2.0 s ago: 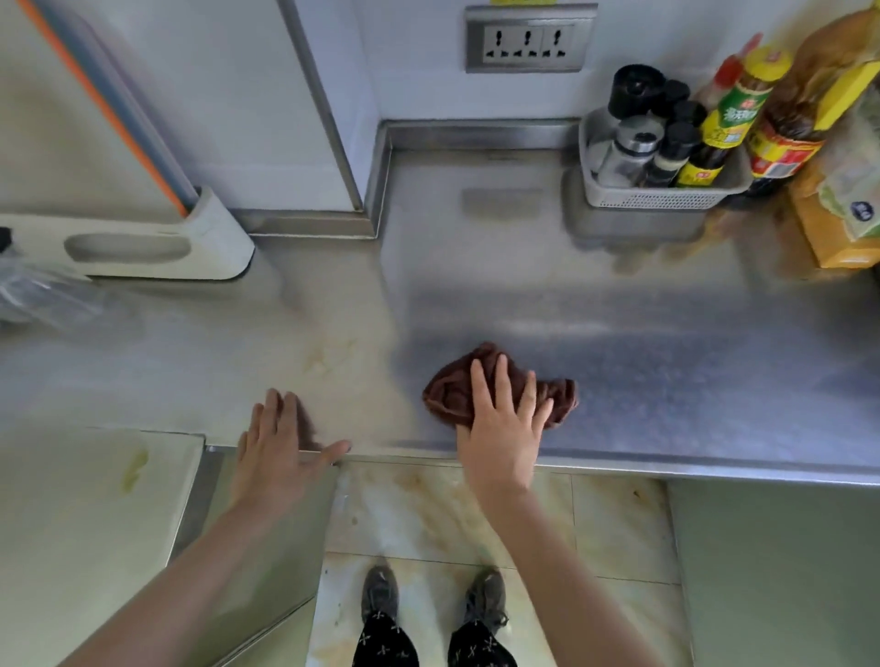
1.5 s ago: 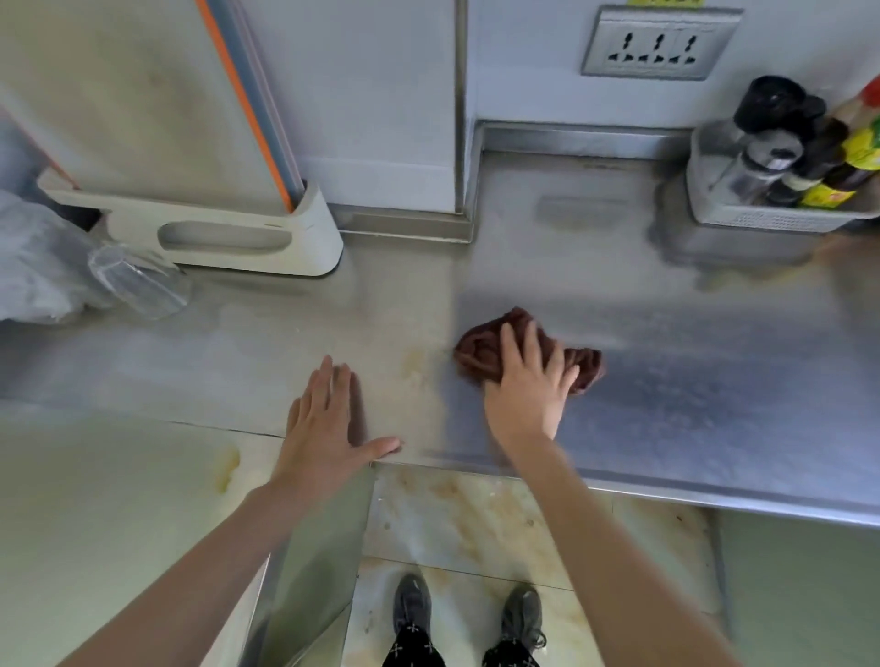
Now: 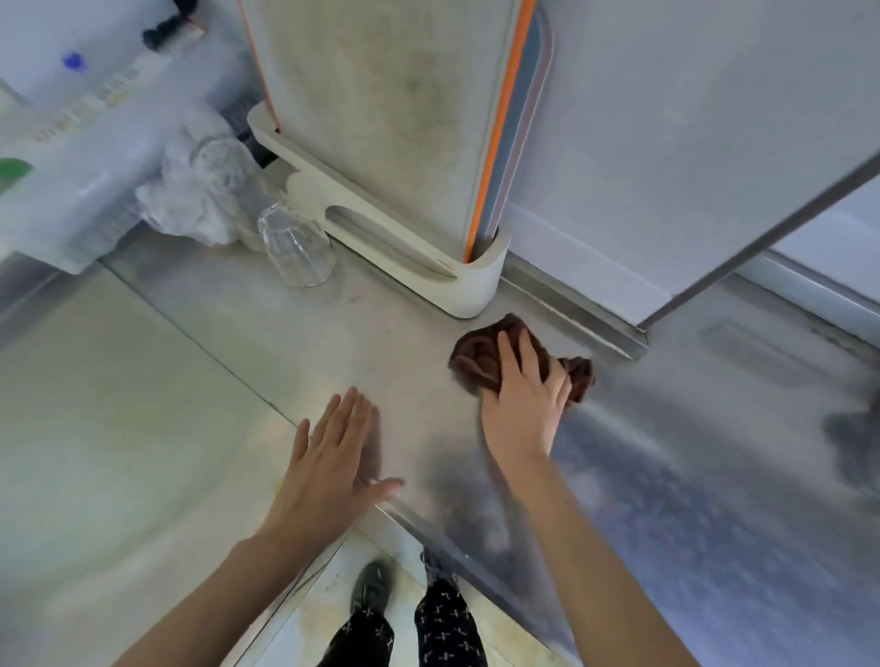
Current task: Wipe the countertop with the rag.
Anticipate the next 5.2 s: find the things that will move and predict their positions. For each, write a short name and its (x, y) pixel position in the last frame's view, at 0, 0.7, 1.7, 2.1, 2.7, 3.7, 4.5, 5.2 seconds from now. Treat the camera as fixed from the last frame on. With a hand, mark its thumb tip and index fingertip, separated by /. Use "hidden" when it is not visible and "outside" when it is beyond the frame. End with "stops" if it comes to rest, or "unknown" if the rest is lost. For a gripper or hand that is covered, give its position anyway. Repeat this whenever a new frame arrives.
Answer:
brown rag: (514, 358) (388, 406) (454, 501) (251, 547) (304, 397) (204, 324) (110, 358) (37, 420)
left hand: (408, 479)/(361, 384) (308, 539)/(255, 452) (288, 633)/(239, 532) (240, 613)/(181, 517) (242, 492)/(194, 436) (142, 465)/(78, 446) (92, 503)/outside (98, 525)/outside
right hand: (493, 386)/(506, 332) (399, 438)/(355, 395) (472, 523)/(438, 468) (257, 571)/(202, 522) (300, 421)/(275, 367) (199, 346)/(170, 305) (109, 392)/(57, 360) (43, 449)/outside

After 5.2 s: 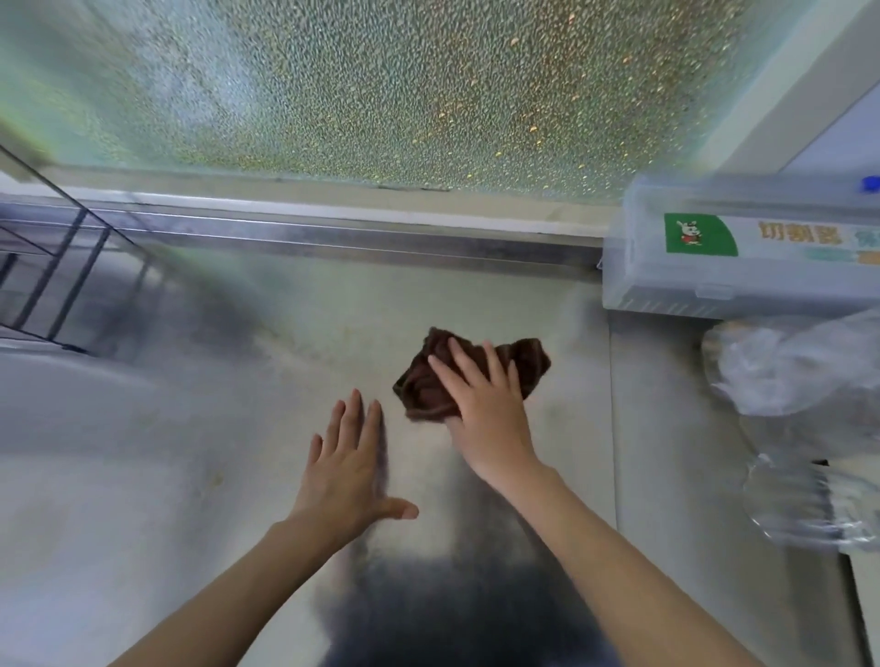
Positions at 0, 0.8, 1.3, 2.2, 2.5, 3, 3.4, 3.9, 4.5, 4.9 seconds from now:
brown rag: (465, 374) (485, 306) (480, 318) (324, 286) (221, 281) (271, 290) (282, 318) (261, 386) (390, 460) (232, 506)
left hand: (426, 505)/(369, 391) (419, 495)/(368, 391) (237, 458)/(188, 378) (164, 407)/(138, 336) (140, 416)/(110, 343) (143, 417)/(114, 346) (66, 461)/(62, 378) (87, 498)/(80, 401) (127, 517)/(119, 415) (86, 612)/(115, 463)
right hand: (445, 394)/(435, 340) (451, 319)/(461, 274) (445, 327)/(464, 285) (304, 299)/(302, 255) (194, 297)/(195, 255) (243, 297)/(254, 259) (264, 328)/(266, 287) (242, 401)/(249, 351) (360, 441)/(395, 430) (201, 509)/(207, 451)

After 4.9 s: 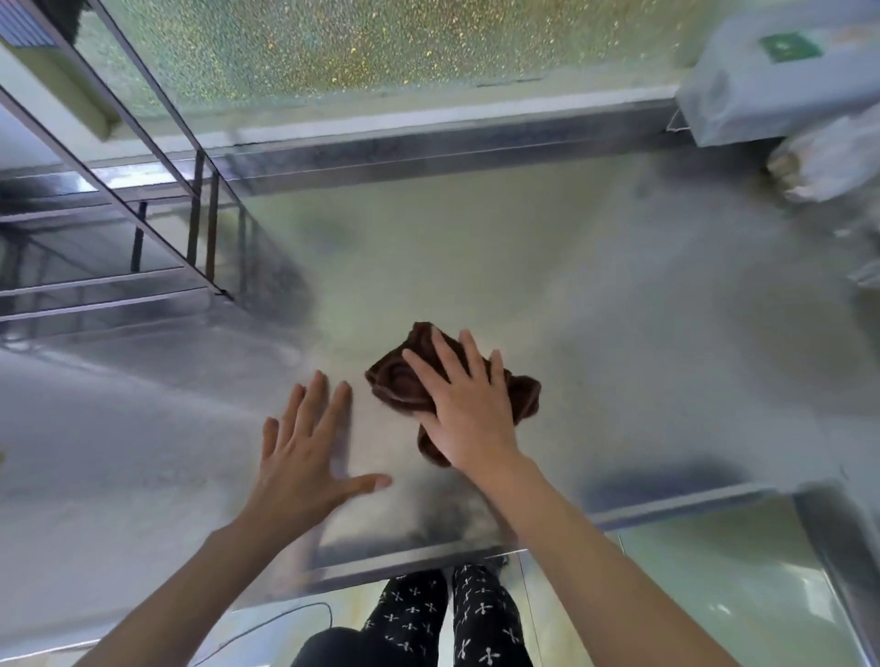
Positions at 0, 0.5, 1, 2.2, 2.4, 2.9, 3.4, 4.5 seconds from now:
brown rag: (448, 388) (504, 431) (641, 459) (500, 541) (508, 532) (516, 428) (424, 433) (324, 369)
left hand: (395, 480)/(334, 372) (400, 486)/(342, 379) (399, 555)/(326, 438) (475, 479)/(436, 477) (448, 453)/(438, 428) (352, 537)/(300, 440) (209, 551)/(183, 438) (60, 505)/(46, 424)
right hand: (417, 401)/(409, 346) (475, 458)/(477, 393) (611, 453)/(636, 408) (518, 478)/(528, 456) (510, 435)/(511, 416) (456, 460)/(469, 402) (366, 452)/(392, 388) (273, 357)/(305, 314)

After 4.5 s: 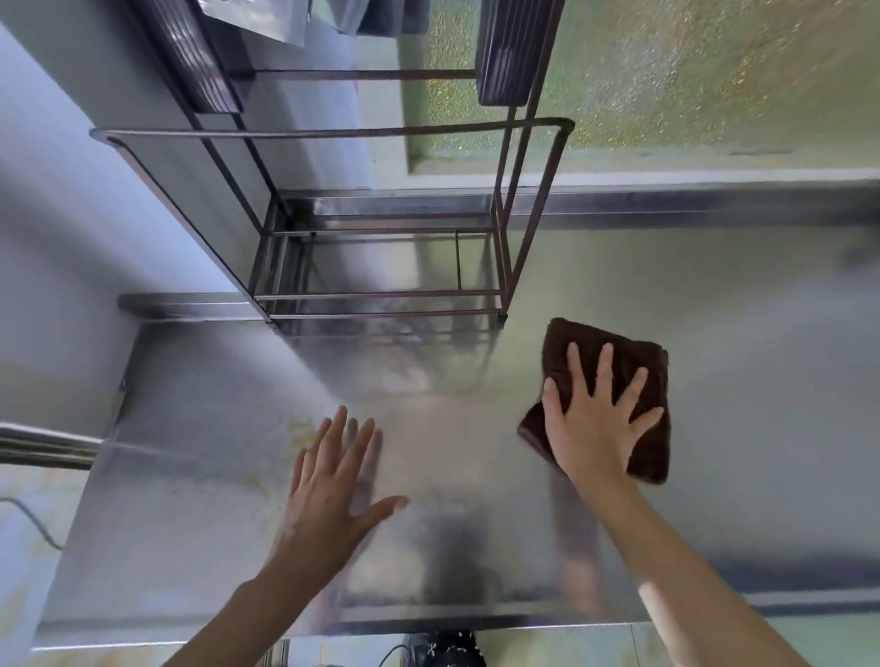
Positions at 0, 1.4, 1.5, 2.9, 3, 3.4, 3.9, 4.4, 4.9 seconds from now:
brown rag: (602, 399) (417, 417) (366, 431) (153, 584) (170, 536) (173, 518) (210, 430) (364, 397) (475, 453)
left hand: (407, 495)/(373, 416) (169, 538)/(161, 423) (146, 553)/(140, 430) (65, 614)/(37, 506) (66, 613)/(39, 505) (71, 591)/(47, 500) (126, 537)/(103, 445) (134, 529)/(128, 442) (230, 511)/(241, 436)
right hand: (551, 381)/(575, 344) (382, 403)/(397, 363) (320, 431)/(339, 389) (98, 628)/(115, 562) (123, 561)/(139, 504) (126, 537)/(138, 484) (158, 435)/(174, 392) (329, 393)/(360, 363) (443, 442)/(479, 415)

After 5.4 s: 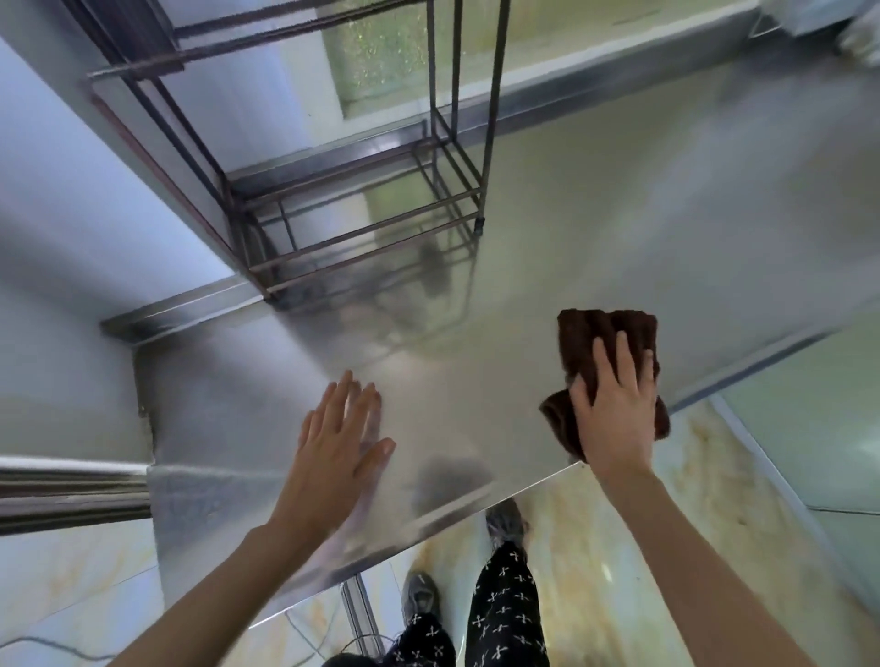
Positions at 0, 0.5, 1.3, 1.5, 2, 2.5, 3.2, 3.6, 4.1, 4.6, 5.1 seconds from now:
brown rag: (606, 378) (688, 339) (693, 316) (698, 289) (848, 224) outside outside hidden hidden hidden outside
left hand: (391, 432)/(368, 384) (535, 367)/(501, 333) (649, 250)/(576, 243) (646, 252)/(600, 227) (784, 229)/(720, 209) (825, 267)/(767, 241) outside unknown
right hand: (573, 374)/(592, 346) (651, 336)/(661, 302) (665, 333)/(656, 294) (689, 316)/(667, 275) (822, 224)/(814, 204) outside outside unknown

